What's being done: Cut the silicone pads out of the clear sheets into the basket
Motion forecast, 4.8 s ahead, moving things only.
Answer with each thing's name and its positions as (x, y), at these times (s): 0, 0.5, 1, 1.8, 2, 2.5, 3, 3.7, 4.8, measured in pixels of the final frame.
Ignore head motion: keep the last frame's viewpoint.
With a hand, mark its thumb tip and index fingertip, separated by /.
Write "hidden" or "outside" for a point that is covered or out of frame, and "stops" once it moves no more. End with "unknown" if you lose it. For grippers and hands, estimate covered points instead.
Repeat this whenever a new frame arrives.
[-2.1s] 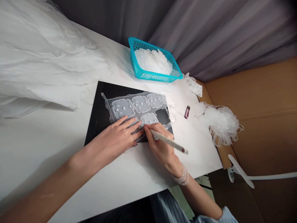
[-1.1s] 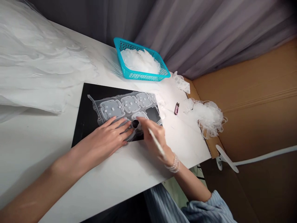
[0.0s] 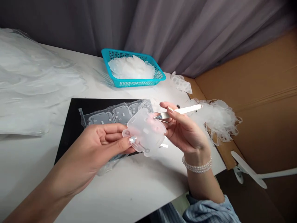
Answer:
craft knife with white wrapped handle: (180, 111) (181, 113) (182, 113) (152, 67) (171, 68) (165, 107) (191, 104) (141, 142) (119, 170)
clear silicone sheet: (116, 123) (116, 123) (116, 123) (116, 123) (119, 129) (120, 127) (127, 118) (121, 119) (121, 119)
left hand: (136, 136)/(142, 131) (134, 139)/(138, 132) (133, 138)/(138, 132) (91, 112)/(91, 103) (96, 118)/(94, 109) (102, 113)/(100, 115) (103, 130)/(111, 123) (112, 154)/(117, 140) (108, 155)/(116, 144)
right hand: (167, 109)/(159, 105) (169, 112)/(159, 106) (169, 113)/(161, 108) (149, 55)/(146, 57) (160, 65)/(155, 69) (162, 99)/(166, 99) (184, 98)/(189, 100) (118, 133)/(116, 127) (113, 150)/(107, 141)

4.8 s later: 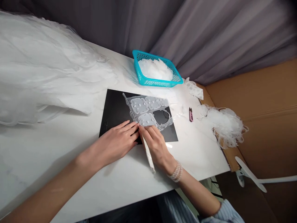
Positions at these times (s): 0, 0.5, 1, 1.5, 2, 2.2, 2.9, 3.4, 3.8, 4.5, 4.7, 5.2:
craft knife with white wrapped handle: (148, 152) (143, 154) (210, 119) (213, 110) (212, 127) (189, 132) (187, 134) (205, 127) (202, 117) (197, 131) (206, 114) (196, 124)
clear silicone sheet: (148, 111) (148, 111) (156, 114) (155, 114) (158, 111) stops
translucent silicone pad: (147, 120) (147, 120) (181, 112) (176, 110) (150, 126) (151, 126) (151, 129) stops
left hand: (136, 140)/(140, 132) (135, 139)/(138, 133) (134, 140)/(142, 132) (151, 130)/(146, 133) (163, 120)/(158, 117) (166, 122)/(159, 120) (165, 125)/(158, 121) (163, 124)/(159, 124) (162, 125)/(159, 127) (161, 127)/(158, 133) (160, 126)/(157, 129) (163, 126)/(158, 128)
right hand: (143, 135)/(136, 128) (143, 134)/(136, 126) (199, 112)/(198, 113) (197, 105)/(192, 103) (185, 110)/(179, 117) (169, 119)/(179, 122) (166, 123)/(178, 126) (184, 110)/(177, 115) (177, 114)/(171, 128) (167, 122)/(167, 133) (182, 110)/(175, 123) (164, 124)/(176, 125)

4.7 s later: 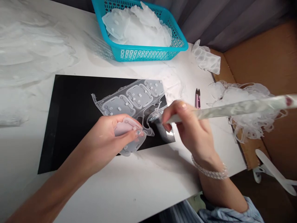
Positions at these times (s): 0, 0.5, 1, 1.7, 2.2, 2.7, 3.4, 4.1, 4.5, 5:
craft knife with white wrapped handle: (227, 111) (202, 127) (211, 147) (213, 147) (210, 163) (210, 144) (200, 135) (205, 151) (216, 142) (221, 149)
translucent silicone pad: (130, 136) (129, 134) (128, 135) (128, 134) (128, 133) (127, 131) (129, 130) (130, 131) (133, 134) (133, 137)
left hand: (141, 129)/(140, 130) (144, 130)/(139, 130) (145, 132)/(138, 124) (143, 133)/(138, 130) (143, 133)/(140, 130) (144, 127)/(138, 130) (140, 125)/(140, 126) (144, 129)/(143, 131) (149, 137)/(150, 141) (146, 134)/(145, 135)
right hand: (173, 102)/(163, 125) (145, 126)/(166, 126) (144, 130)/(166, 132) (147, 129)/(166, 131) (150, 128)/(166, 133) (144, 127)/(165, 127) (148, 119)/(166, 121) (149, 122)/(168, 127) (159, 111)/(179, 118) (162, 132)/(196, 139)

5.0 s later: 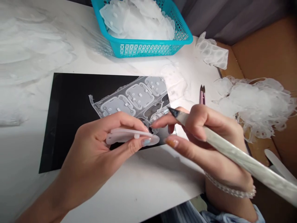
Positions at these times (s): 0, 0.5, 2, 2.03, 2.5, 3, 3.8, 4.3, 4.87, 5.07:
craft knife with white wrapped handle: (232, 153) (230, 153) outside outside (183, 90) (208, 81) (155, 78) (154, 83) (144, 115) (143, 118)
clear silicone sheet: (135, 108) (135, 108) (135, 108) (135, 108) (134, 114) (105, 127) (99, 125) stops
translucent silicone pad: (133, 137) (135, 138) (294, 106) (292, 105) hidden hidden hidden hidden hidden hidden
left hand: (147, 135)/(145, 135) (141, 138)/(134, 135) (111, 97)/(102, 86) (111, 97)/(102, 86) (119, 95)/(113, 92) (68, 122)/(75, 112) (133, 116)/(135, 99) (133, 120)/(135, 100) (131, 120)/(133, 104) (130, 119)/(131, 104)
right hand: (164, 133)/(201, 141) (162, 137)/(202, 144) outside outside (182, 84)/(187, 84) (205, 59)/(191, 63) (131, 85)/(136, 94) (130, 88)/(133, 95) (131, 98)/(131, 104) (130, 98)/(129, 102)

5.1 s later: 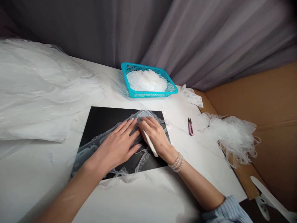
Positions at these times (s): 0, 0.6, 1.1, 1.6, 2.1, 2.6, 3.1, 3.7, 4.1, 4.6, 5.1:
craft knife with white wrapped handle: (149, 142) (204, 108) (198, 103) (184, 125) (169, 139) (172, 141) (174, 134) (170, 143) (169, 124) (195, 147) (173, 70)
clear silicone sheet: (120, 146) (127, 142) (128, 148) stops
translucent silicone pad: (145, 116) (174, 107) (156, 112) (137, 134) (133, 130) (133, 130) (133, 129) (132, 128) (134, 129) (139, 127) (160, 83)
left hand: (139, 143)/(140, 130) (139, 143)/(142, 128) (140, 115)/(146, 121) (149, 125)/(150, 122) (147, 125)/(145, 124) (147, 122)/(142, 121) (142, 118)/(136, 120) (147, 124)/(140, 123) (146, 122)/(139, 119) (143, 117)/(142, 114) (120, 122)/(120, 118)
right hand: (141, 126)/(139, 128) (183, 101)/(182, 104) (171, 103)/(167, 102) (159, 112)/(166, 122) (145, 122)/(160, 125) (149, 119)/(162, 125) (151, 115)/(164, 121) (149, 120)/(161, 126) (162, 109)/(172, 116) (155, 119)/(175, 127) (169, 66)/(175, 70)

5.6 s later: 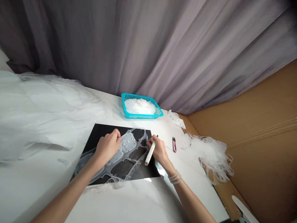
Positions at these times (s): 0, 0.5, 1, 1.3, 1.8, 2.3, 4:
craft knife with white wrapped handle: (150, 153) (169, 134) (147, 137) (144, 138) (143, 147) (145, 144) hidden
clear silicone sheet: (120, 156) (126, 153) (120, 154) (120, 154) (120, 154) (120, 154) (124, 155)
left hand: (119, 137)/(119, 139) (127, 148)/(131, 145) (125, 156)/(129, 148) (124, 158)/(128, 149) (124, 157)/(129, 149) (125, 157)/(130, 147) (122, 157)/(129, 149)
right hand: (148, 143)/(153, 144) (167, 129)/(166, 133) (134, 137)/(135, 147) (131, 139)/(131, 146) (132, 146)/(130, 148) (132, 143)/(132, 146) unknown

